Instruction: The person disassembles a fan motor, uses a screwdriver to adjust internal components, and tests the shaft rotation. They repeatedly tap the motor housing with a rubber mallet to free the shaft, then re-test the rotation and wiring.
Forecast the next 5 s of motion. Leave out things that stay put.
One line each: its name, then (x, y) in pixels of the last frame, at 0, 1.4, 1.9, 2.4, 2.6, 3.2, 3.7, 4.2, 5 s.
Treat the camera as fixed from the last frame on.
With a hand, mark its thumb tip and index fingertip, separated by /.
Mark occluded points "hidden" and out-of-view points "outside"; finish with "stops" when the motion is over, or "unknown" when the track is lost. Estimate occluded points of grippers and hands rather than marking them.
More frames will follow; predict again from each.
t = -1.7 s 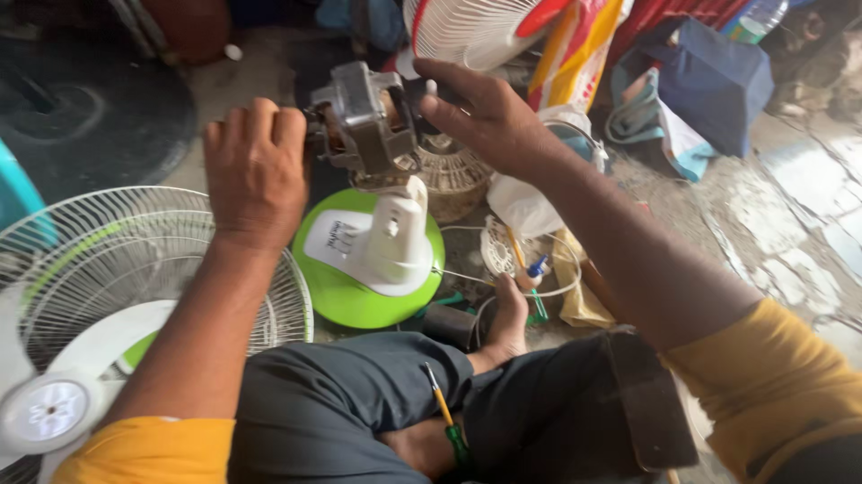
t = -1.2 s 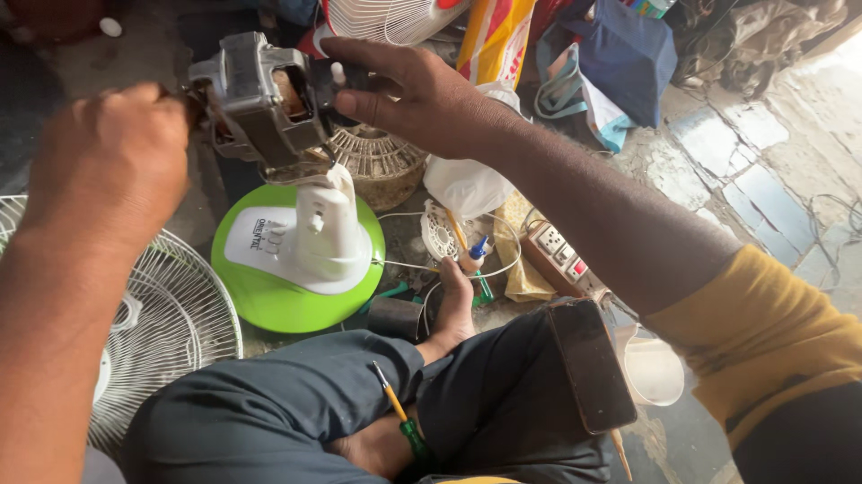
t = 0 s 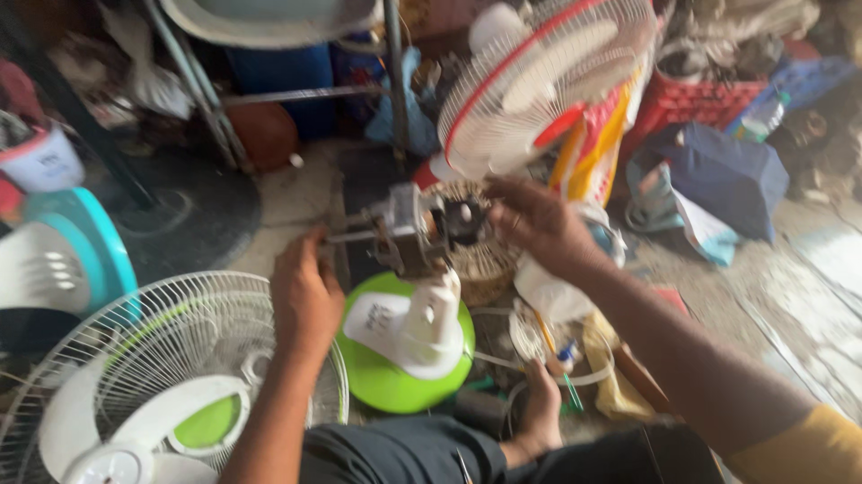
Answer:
table fan's exposed metal motor with shaft: (418, 231) (396, 224) (381, 226) (367, 228) (383, 233) (397, 242) (404, 233) (400, 215) (385, 230)
small oil bottle with blue nozzle: (562, 360) (585, 339) outside outside outside outside hidden hidden hidden
white power cord with plug: (595, 378) (595, 378) (595, 378) (595, 378) (595, 378) (572, 388) (606, 367) (599, 366) (598, 369)
left hand: (324, 264)/(316, 227) (374, 225)/(364, 202) unknown
right hand: (495, 213)/(488, 182) (588, 345)/(586, 333) outside outside (802, 459)/(822, 458) (562, 369)/(559, 363) (674, 300)/(676, 304) (774, 345)/(771, 345) (655, 335)/(650, 330)

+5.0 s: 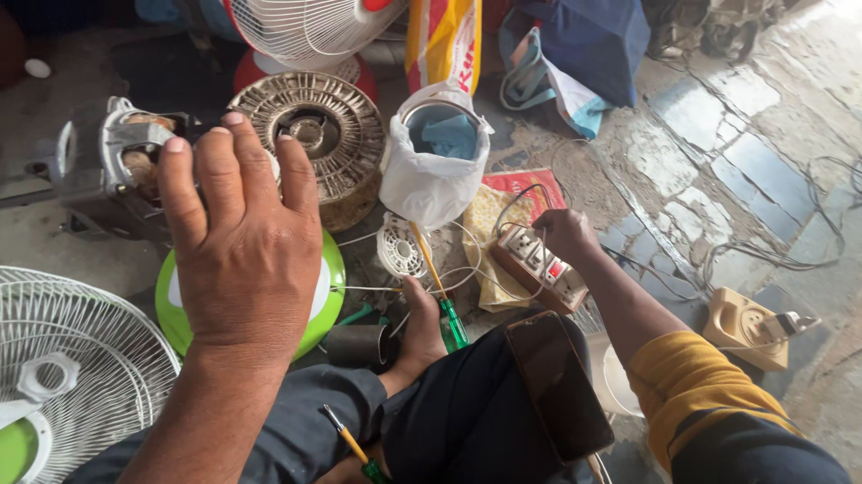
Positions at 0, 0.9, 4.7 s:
table fan's exposed metal motor with shaft: (121, 168) (156, 159) (156, 159)
left hand: (280, 182)/(271, 148) (369, 168)/(324, 117) (4, 217)/(12, 201)
right hand: (529, 223)/(524, 218) (519, 227)/(524, 217) (588, 247)/(616, 246)

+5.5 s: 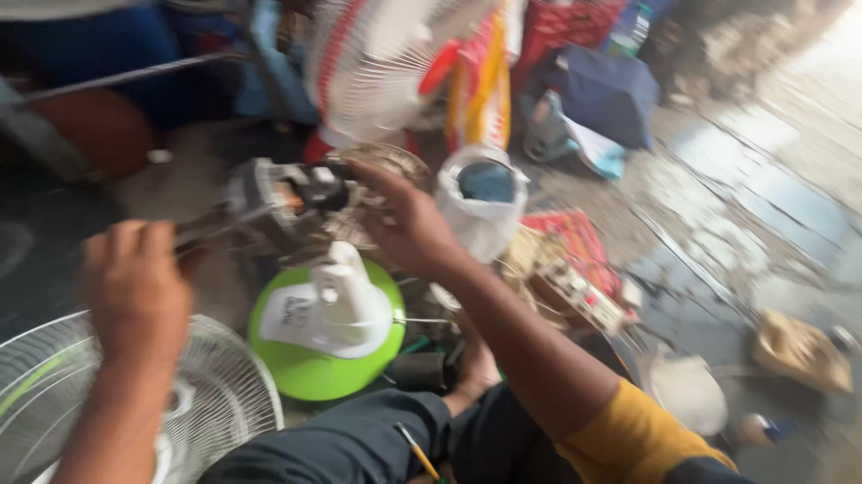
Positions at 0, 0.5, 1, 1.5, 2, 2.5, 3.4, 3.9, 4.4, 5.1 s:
table fan's exposed metal motor with shaft: (280, 202) (263, 199) (291, 204) (306, 208) (316, 202) (315, 203) hidden hidden (342, 190) (325, 196)
right hand: (356, 215)/(347, 157) (345, 211)/(334, 158) (374, 200)/(360, 166) (385, 209)/(371, 172) (387, 210)/(378, 170) (389, 212)/(380, 173) unknown

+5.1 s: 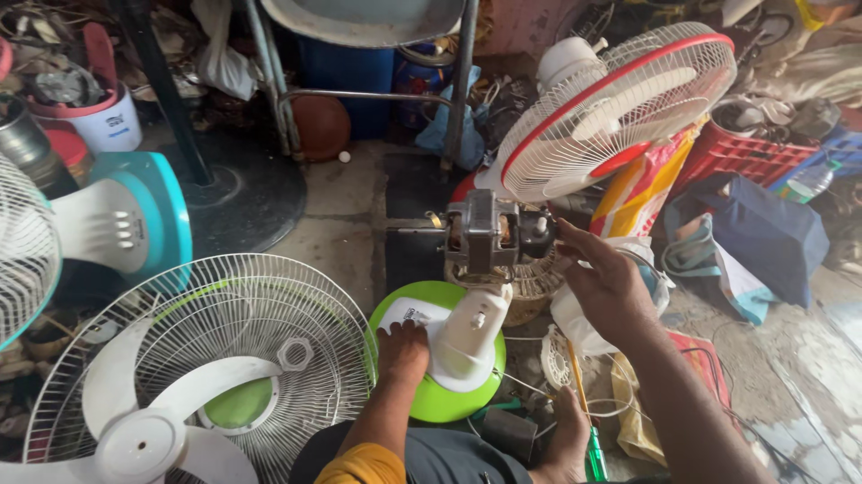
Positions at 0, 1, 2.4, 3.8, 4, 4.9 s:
left hand: (422, 336)/(419, 327) (415, 333)/(416, 310) (387, 232)/(396, 220) (394, 234)/(391, 235) (389, 234)/(391, 236) (396, 233)/(403, 220)

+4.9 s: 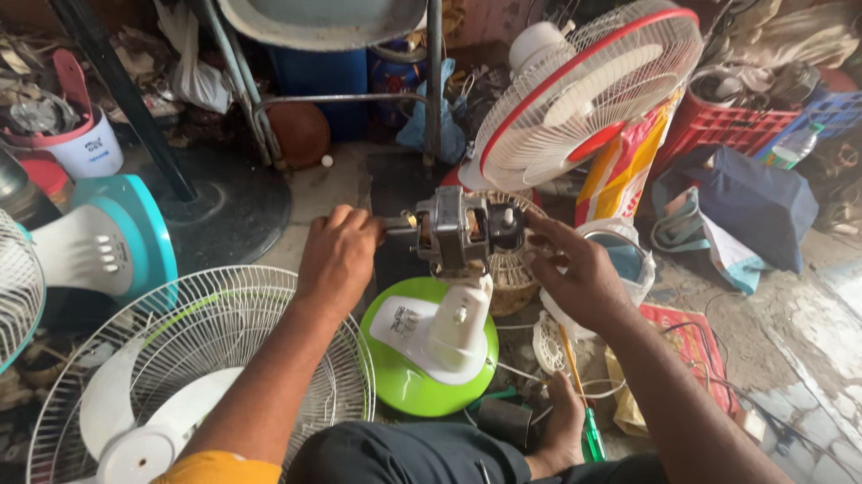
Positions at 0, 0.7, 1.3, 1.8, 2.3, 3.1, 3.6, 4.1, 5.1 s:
left hand: (374, 235)/(379, 221) (372, 240)/(370, 238) (370, 237)/(378, 227) (369, 235)/(373, 230) (368, 243)/(377, 238) (364, 244)/(364, 220) (417, 340)/(421, 328) (418, 336)/(421, 323) (418, 340)/(417, 331)

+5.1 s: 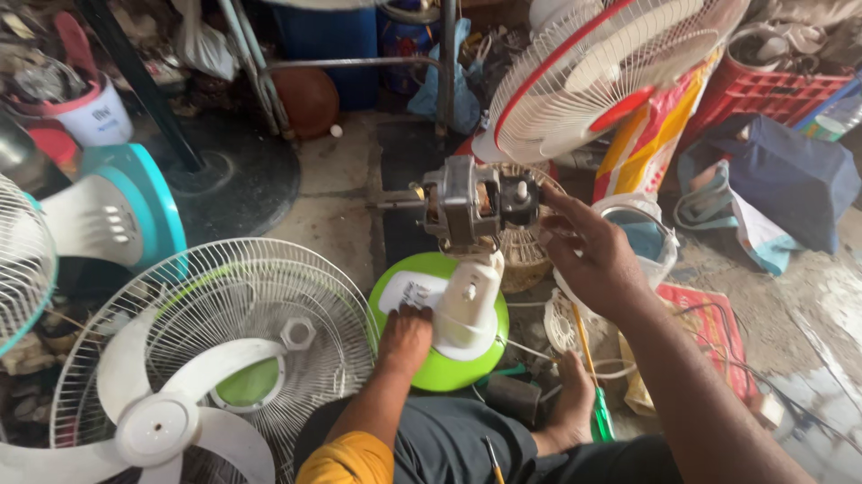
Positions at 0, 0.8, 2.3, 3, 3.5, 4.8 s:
left hand: (427, 315)/(426, 306) (374, 207)/(382, 195) (376, 208)/(375, 205) (366, 213)/(374, 213) (386, 218)/(376, 189) (363, 202)/(375, 187)
right hand: (545, 238)/(547, 191) (544, 238)/(545, 188) (542, 236)/(543, 186) (542, 238)/(546, 187) (542, 234)/(548, 184) (538, 205)/(549, 185)

